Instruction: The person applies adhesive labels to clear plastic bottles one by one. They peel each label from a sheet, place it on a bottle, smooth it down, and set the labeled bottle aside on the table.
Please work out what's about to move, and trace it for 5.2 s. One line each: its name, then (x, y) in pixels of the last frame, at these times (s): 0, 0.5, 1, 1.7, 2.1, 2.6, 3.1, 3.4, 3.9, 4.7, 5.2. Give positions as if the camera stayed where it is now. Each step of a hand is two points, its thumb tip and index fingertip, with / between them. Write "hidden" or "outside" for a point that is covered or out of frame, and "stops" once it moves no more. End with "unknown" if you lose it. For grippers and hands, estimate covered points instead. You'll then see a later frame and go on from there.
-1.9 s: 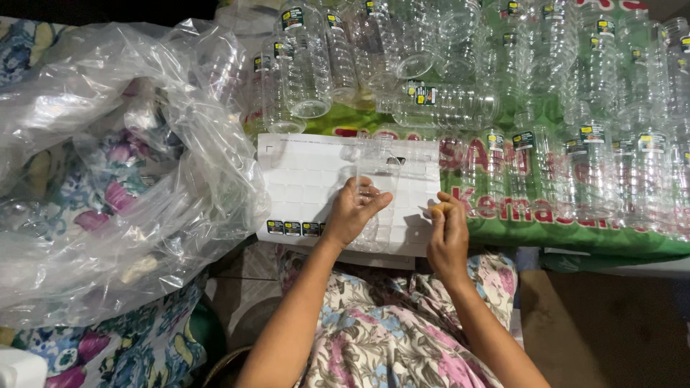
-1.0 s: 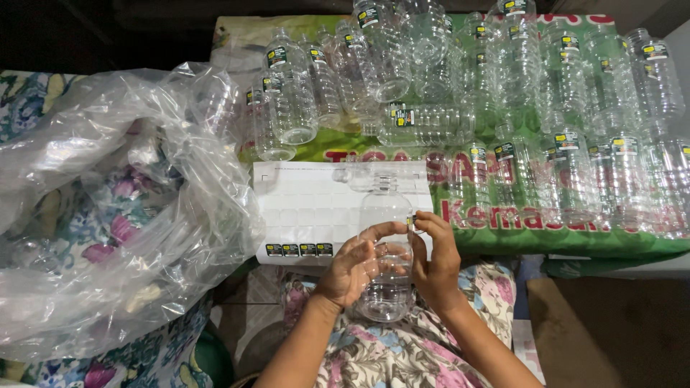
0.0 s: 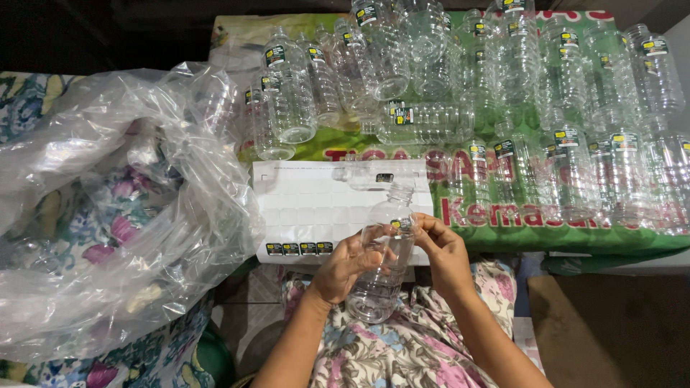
black and yellow label: (402, 225) (428, 205) (424, 180) (411, 185) (418, 187) (421, 187) (427, 206) (432, 230) (401, 250) (394, 246) (393, 245)
left hand: (377, 257)/(391, 232) (372, 237)/(382, 227) (377, 242)/(389, 228) (356, 239)/(385, 224) (384, 252)/(384, 219) (365, 234)/(379, 216) (384, 260)/(375, 216) (370, 238)/(371, 209) (374, 240)/(364, 205) stops
right hand: (416, 231)/(412, 226) (431, 221)/(434, 208) (399, 235)/(426, 188) (399, 255)/(414, 195) (393, 251)/(423, 199) (400, 254)/(425, 198) (439, 228)/(439, 215) (443, 234)/(441, 237) (416, 251)/(411, 248) (407, 249)/(405, 246) (406, 248)/(404, 244)

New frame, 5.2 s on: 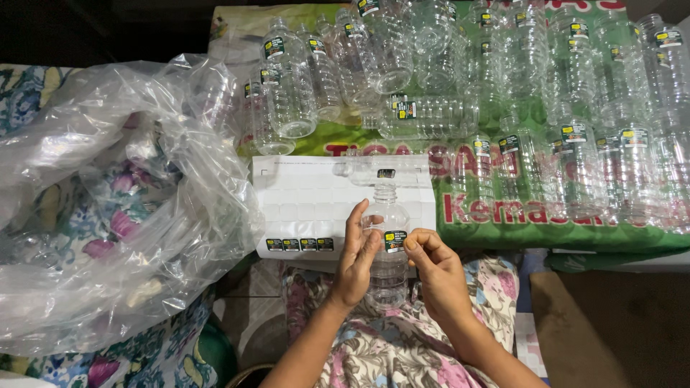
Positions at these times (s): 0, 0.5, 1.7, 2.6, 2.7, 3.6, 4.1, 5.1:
clear plastic bottle: (386, 249) (385, 249) (385, 249) (386, 247) (386, 240) (382, 170) (383, 177) (383, 176)
black and yellow label: (395, 241) (394, 241) (394, 240) (398, 237) (399, 230) (395, 149) (394, 158) (392, 158)
left hand: (375, 235)/(366, 202) (377, 237)/(366, 202) (380, 236)/(366, 202) (381, 232)/(368, 200) (383, 228)/(366, 196) (369, 148)/(355, 114) (371, 154)/(358, 119) (378, 156)/(357, 119)
right hand: (408, 245)/(406, 241) (407, 245)/(405, 243) (407, 244)/(404, 242) (410, 243)/(407, 244) (410, 237)/(411, 238) (413, 153)/(408, 151) (410, 164)/(406, 160) (409, 161)/(402, 158)

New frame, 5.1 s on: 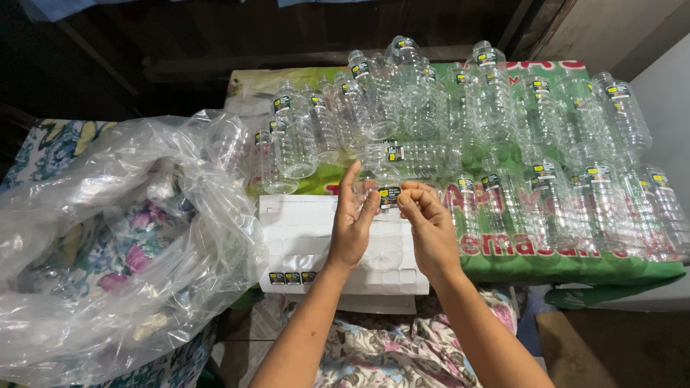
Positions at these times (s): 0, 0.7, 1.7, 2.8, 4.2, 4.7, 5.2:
clear plastic bottle: (381, 213) (378, 211) (381, 207) (377, 205) (480, 202) (503, 193) (499, 189)
black and yellow label: (389, 197) (386, 196) (385, 189) (382, 180) (473, 178) (493, 176) (488, 173)
left hand: (376, 196)/(358, 164) (369, 193)/(354, 164) (367, 188)/(355, 161) (364, 181)/(354, 160) (378, 222)/(372, 202) (384, 232)/(373, 217) (385, 235)/(375, 218)
right hand: (404, 200)/(398, 197) (410, 199)/(401, 196) (401, 198)/(404, 190) (322, 386)/(311, 310) (446, 233)/(502, 201) (473, 225)/(523, 202) (474, 217)/(521, 198)

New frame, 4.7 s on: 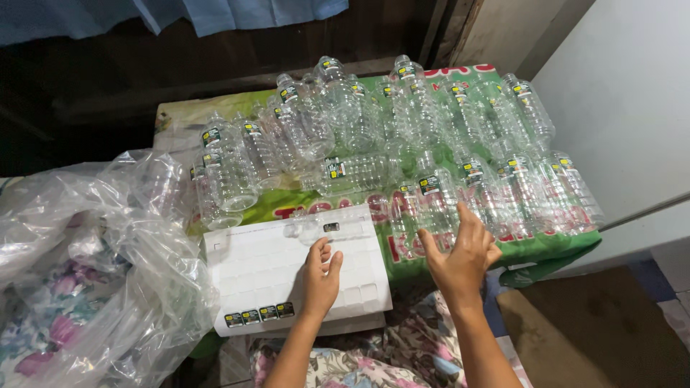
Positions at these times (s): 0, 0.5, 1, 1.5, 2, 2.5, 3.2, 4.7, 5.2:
clear plastic bottle: hidden hidden hidden hidden hidden hidden (97, 273) (234, 263) (232, 268)
large clear plastic bag: (97, 275) (97, 275) (97, 275) (97, 275) (25, 326) (45, 316) outside (22, 314) (22, 314)
left hand: (340, 254)/(327, 240) (342, 256)/(330, 241) (350, 255)/(335, 237) (205, 279)/(194, 269) (171, 290)/(152, 283) (176, 295)/(166, 286) (142, 285)/(77, 273) (257, 263)/(233, 264) (238, 263)/(231, 262)
right hand: (420, 234)/(459, 205) (419, 226)/(457, 201) (409, 228)/(441, 201) (241, 288)/(230, 265) (122, 290)/(88, 284) (141, 256)/(130, 251) (122, 293)/(87, 283) (377, 279)/(388, 265) (379, 277)/(381, 263)

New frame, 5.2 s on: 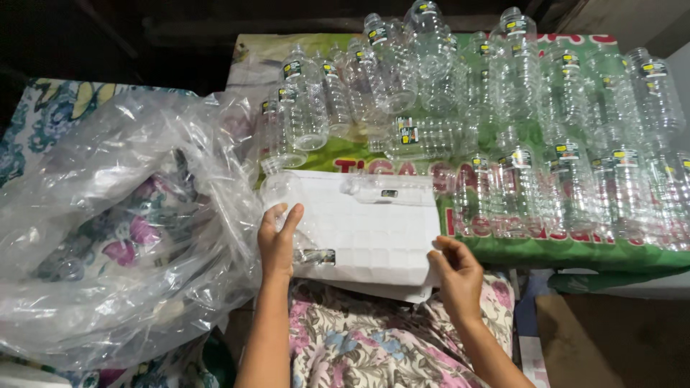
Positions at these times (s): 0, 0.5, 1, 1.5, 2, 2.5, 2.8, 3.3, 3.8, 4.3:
clear plastic bottle: (289, 213) (283, 210) (260, 206) (230, 210) (248, 202) (443, 181) (511, 173) (529, 153) (520, 148) (508, 132)
white label sheet: (354, 228) (354, 222) (370, 246) (382, 240) (523, 147) (526, 177) (540, 194) (558, 195) (538, 191) (530, 188)
left hand: (297, 210)/(288, 206) (290, 204)/(290, 200) (224, 205)/(274, 187) (198, 204)/(255, 180) (210, 216)/(272, 176) (443, 190)/(447, 161) (514, 177)/(511, 154) (542, 148)/(529, 138) (528, 143)/(518, 136) (517, 103)/(506, 100)
right hand: (433, 254)/(437, 240) (430, 244)/(431, 221) (459, 257)/(444, 235) (493, 253)/(474, 217) outside (644, 247)/(669, 224) outside (618, 164)/(624, 149) (590, 115)/(586, 106) (573, 88)/(575, 75)

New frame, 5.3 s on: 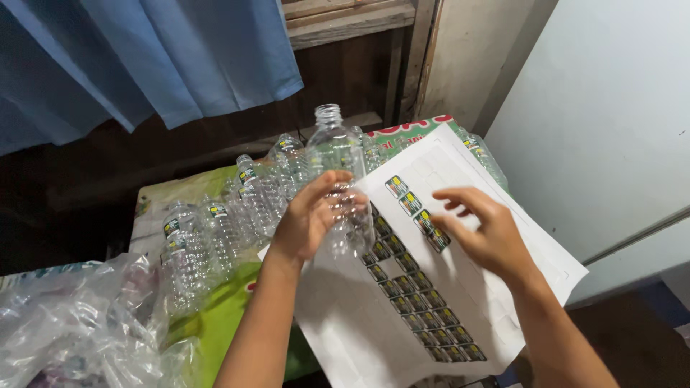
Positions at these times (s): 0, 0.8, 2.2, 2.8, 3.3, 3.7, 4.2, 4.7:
clear plastic bottle: (340, 185) outside outside outside outside outside outside outside
white label sheet: (426, 264) (316, 246) (311, 273) stops
left hand: (325, 177)/(348, 177) outside/(60, 356) outside/(248, 378) outside/(248, 377) outside/(246, 376) outside/(252, 370) outside/(249, 366) outside/(252, 364)
right hand: (437, 219)/(437, 199) (384, 312)/(359, 276) outside/(261, 385) outside/(257, 380) (279, 379)/(274, 363) (276, 379)/(270, 358) (276, 373)/(276, 360) (281, 372)/(274, 361)

